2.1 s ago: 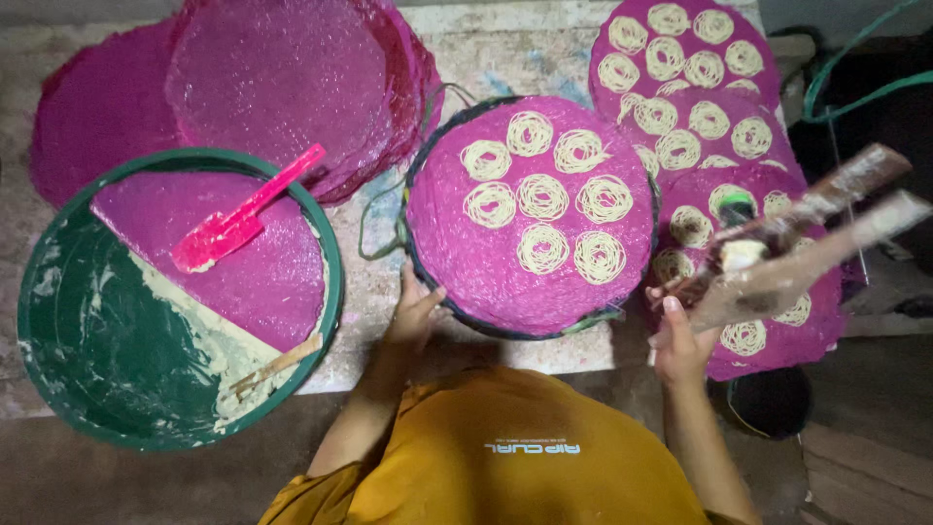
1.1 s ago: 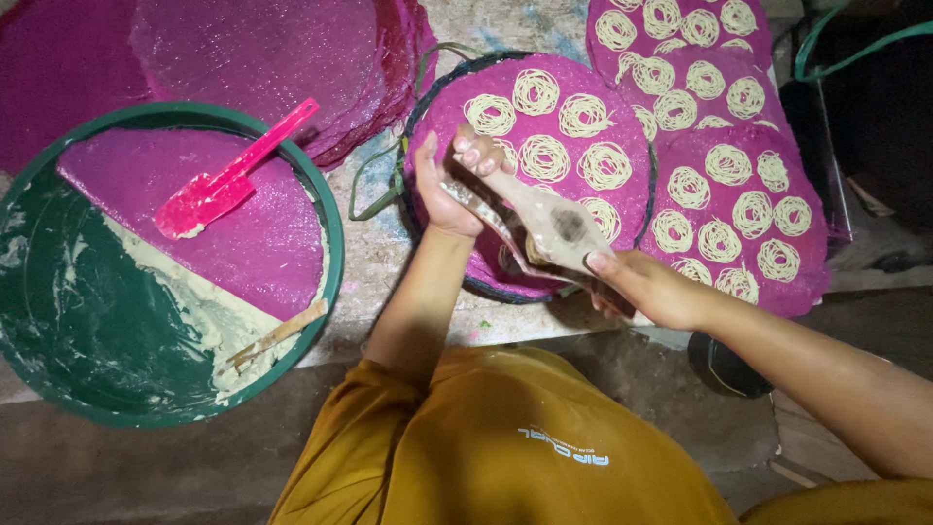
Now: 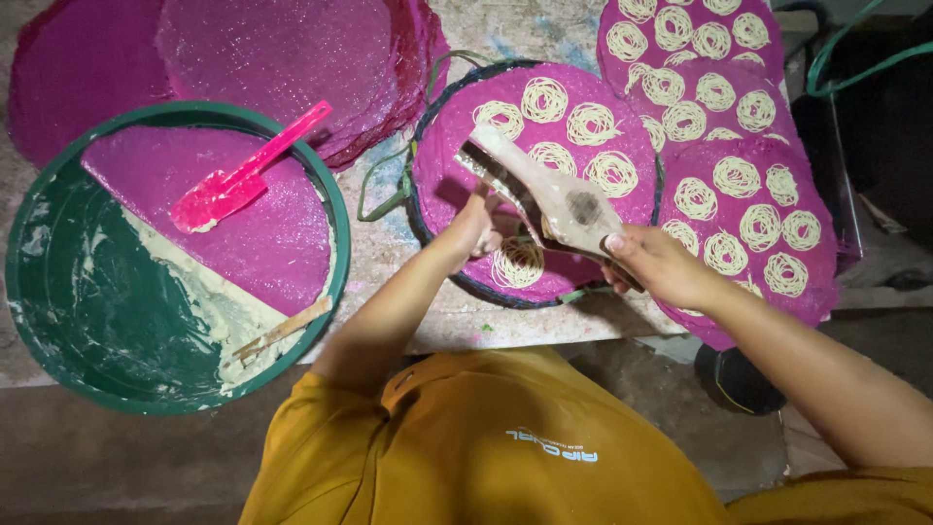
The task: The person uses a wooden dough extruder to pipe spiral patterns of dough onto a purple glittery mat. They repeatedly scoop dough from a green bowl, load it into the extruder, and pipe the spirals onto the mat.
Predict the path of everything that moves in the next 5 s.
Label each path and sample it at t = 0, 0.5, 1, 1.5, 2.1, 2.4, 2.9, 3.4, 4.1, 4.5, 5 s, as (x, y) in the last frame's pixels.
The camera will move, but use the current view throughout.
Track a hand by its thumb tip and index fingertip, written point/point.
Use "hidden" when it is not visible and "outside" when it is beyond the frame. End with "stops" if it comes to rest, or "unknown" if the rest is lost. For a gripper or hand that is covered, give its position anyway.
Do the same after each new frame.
wooden dough extruder: (563, 209) (566, 201) (501, 175) (498, 171) (512, 146) (531, 123) (474, 124) (454, 111) (458, 102) (482, 54) (336, 72)
left hand: (481, 179)/(513, 202) (432, 173)/(454, 134) (360, 108)/(393, 130) (361, 104)/(395, 125) (441, 120)/(483, 147) (467, 206)/(442, 200) (329, 67)/(370, 91) (322, 73)/(355, 90) (379, 85)/(431, 101) (426, 134)/(396, 108) (383, 290)/(398, 257)
right hand: (611, 239)/(610, 271) (616, 225)/(598, 265) (557, 178)/(567, 213) (549, 176)/(561, 211) (561, 166)/(560, 184) (575, 151)/(564, 166) (524, 133)/(528, 150) (494, 117)/(509, 117) (507, 109)/(524, 132) (521, 82)/(527, 101) (366, 104)/(384, 76)

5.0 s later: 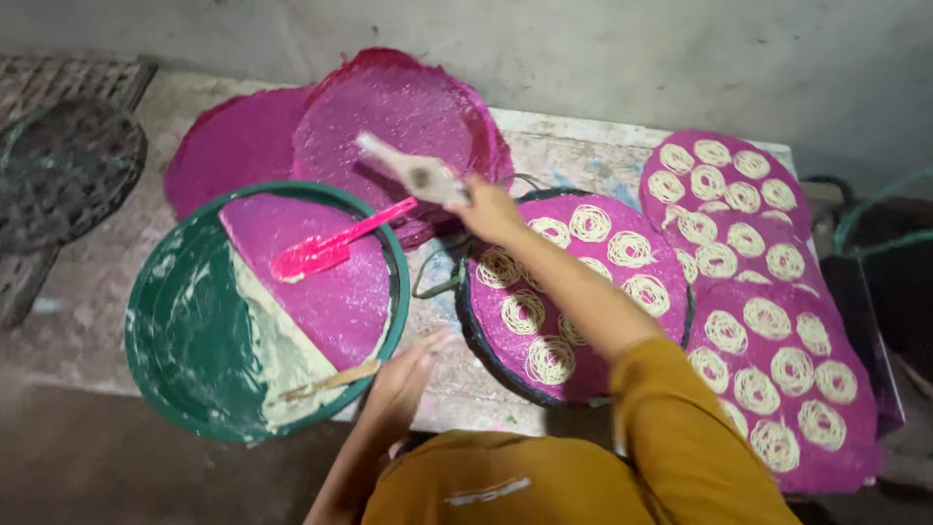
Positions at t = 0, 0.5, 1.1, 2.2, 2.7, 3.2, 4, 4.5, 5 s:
wooden dough extruder: (423, 176) (390, 192) stops
magenta mat with dough spirals: (574, 295) (574, 295) (573, 295) (572, 305) (574, 305) (574, 302) (574, 302) (578, 304) (590, 306)
left hand: (426, 360)/(445, 332) (332, 372)/(363, 346) (496, 224)/(492, 220) (451, 293)/(447, 274) (454, 312)/(454, 294) (464, 322)/(457, 303) (467, 319)/(464, 308) (468, 311)/(462, 301) (478, 306)/(469, 292)
right hand: (443, 204)/(461, 185) (486, 217)/(486, 196) (668, 327)/(685, 316) (660, 281)/(670, 280) (660, 273)/(668, 268) (663, 278)/(668, 274) (663, 279)/(672, 273) (659, 283)/(680, 280) (683, 289)/(693, 293)

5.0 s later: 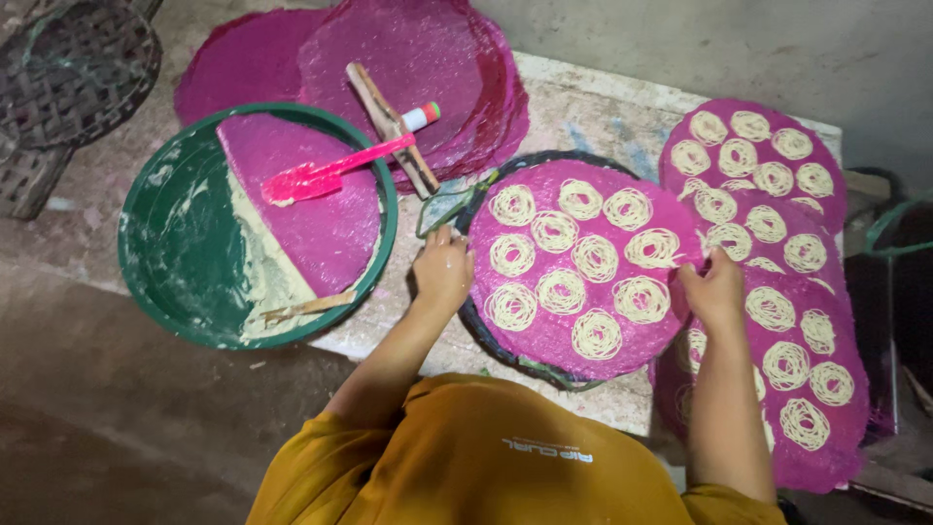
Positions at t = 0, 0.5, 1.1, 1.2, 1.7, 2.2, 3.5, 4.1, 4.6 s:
wooden dough extruder: (395, 128) (395, 128) (395, 128) (395, 128) (395, 128) (395, 128) (390, 124) (623, 275) (720, 346)
magenta mat with dough spirals: (579, 268) (573, 269) (600, 264) (638, 252) (783, 164) (727, 172) (685, 164) stops
left hand: (469, 257)/(462, 242) (480, 248)/(472, 234) (519, 208)/(512, 204) (550, 186)/(544, 182) (705, 135)/(697, 129) (645, 136)/(637, 129) (292, 262)/(308, 240) (439, 154)/(432, 119) (432, 91)/(423, 80)
right hand: (687, 268)/(697, 273) (677, 268)/(695, 249) (717, 246)/(716, 251) (758, 215)/(763, 215) (928, 125)/outside (849, 150)/(858, 145) (408, 159)/(430, 135) (584, 330)/(610, 309) (647, 379)/(669, 375)

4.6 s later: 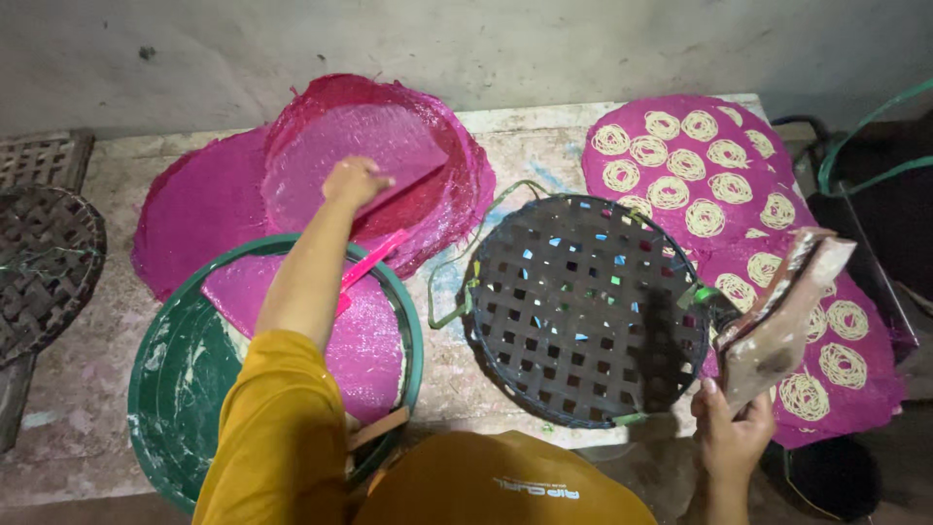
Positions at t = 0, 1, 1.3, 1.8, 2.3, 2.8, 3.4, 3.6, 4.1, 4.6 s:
wooden dough extruder: (765, 332) (609, 390) (541, 523) outside (202, 471) (199, 458) (185, 476) (168, 497) (190, 516) (87, 458)
purple glittery mat: (354, 168) (575, 288) stops
pink plastic spatula: (362, 268) (362, 268) (362, 268) (362, 268) (337, 292) (243, 331) (130, 358) (210, 392) (166, 427) (166, 427)
folded magenta mat: (335, 324) (335, 324) (335, 324) (335, 324) (335, 324) (304, 321) outside (140, 370) (45, 491) (45, 491)
left hand: (401, 178)/(387, 169) (593, 414)/(593, 350) outside/(536, 455) outside (252, 500)/(259, 478) (245, 458)/(257, 448) (245, 467)/(235, 446) (233, 471)/(224, 453) (250, 488)/(261, 474) (142, 425)/(154, 416)
right hand: (706, 383)/(723, 371) (663, 423)/(659, 392) (603, 491)/(554, 419) (380, 427)/(358, 397) (364, 290)/(338, 265) (285, 343)/(296, 305) (269, 277)/(246, 273) (313, 336)/(288, 329) (324, 225)/(319, 210) (410, 285)/(405, 287)

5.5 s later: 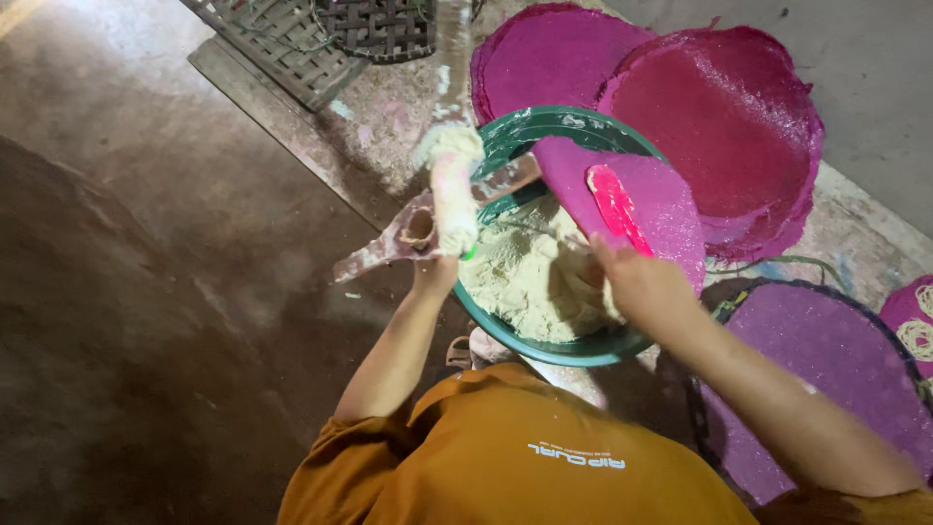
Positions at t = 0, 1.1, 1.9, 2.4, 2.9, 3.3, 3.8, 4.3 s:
wooden dough extruder: (440, 211) (536, 263) (521, 231) (492, 176) (485, 159) (399, 185) (417, 245) (413, 246)
pink plastic spatula: (622, 219) (622, 219) (622, 219) (622, 219) (622, 219) (635, 219) (534, 142) (498, 191)
flat wooden stick: (601, 277) (574, 287) (564, 252) (557, 236) (531, 255) (564, 319) stops
left hand: (457, 230)/(461, 211) (541, 288)/(556, 245) (528, 247)/(537, 202) (510, 197)/(495, 148) (491, 174)/(472, 147) (427, 223)/(424, 208) (436, 283)/(439, 269) (444, 284)/(443, 269)
right hand: (612, 270)/(599, 245) (609, 317)/(588, 290) (618, 290)/(599, 258) (582, 266)/(575, 220) (572, 289)/(561, 253) (633, 251)/(642, 211) (524, 174)/(502, 175) (500, 225)/(494, 231)

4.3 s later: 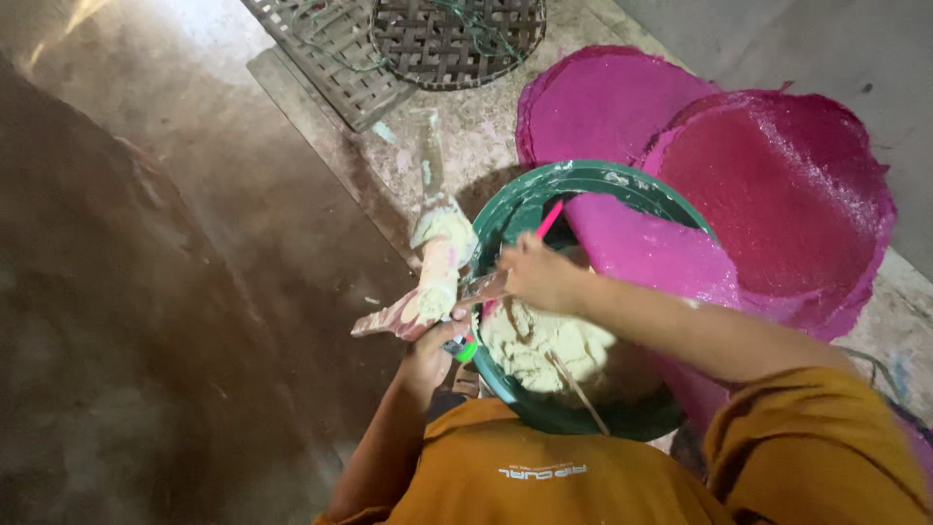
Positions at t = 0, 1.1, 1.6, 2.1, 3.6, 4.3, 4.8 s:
wooden dough extruder: (434, 284) (441, 283) (405, 275) (370, 307) outside outside outside
pink plastic spatula: (528, 248) (544, 225) (552, 209) (643, 230) (615, 232) stops
left hand: (461, 327)/(462, 311) (463, 326)/(465, 311) (434, 320)/(437, 302) (402, 345)/(402, 332) outside (846, 460)/(874, 472) (816, 426)/(828, 442)
right hand: (527, 273)/(519, 278) (543, 246)/(554, 248) (533, 233)/(529, 231) (602, 273)/(580, 262) outside outside outside

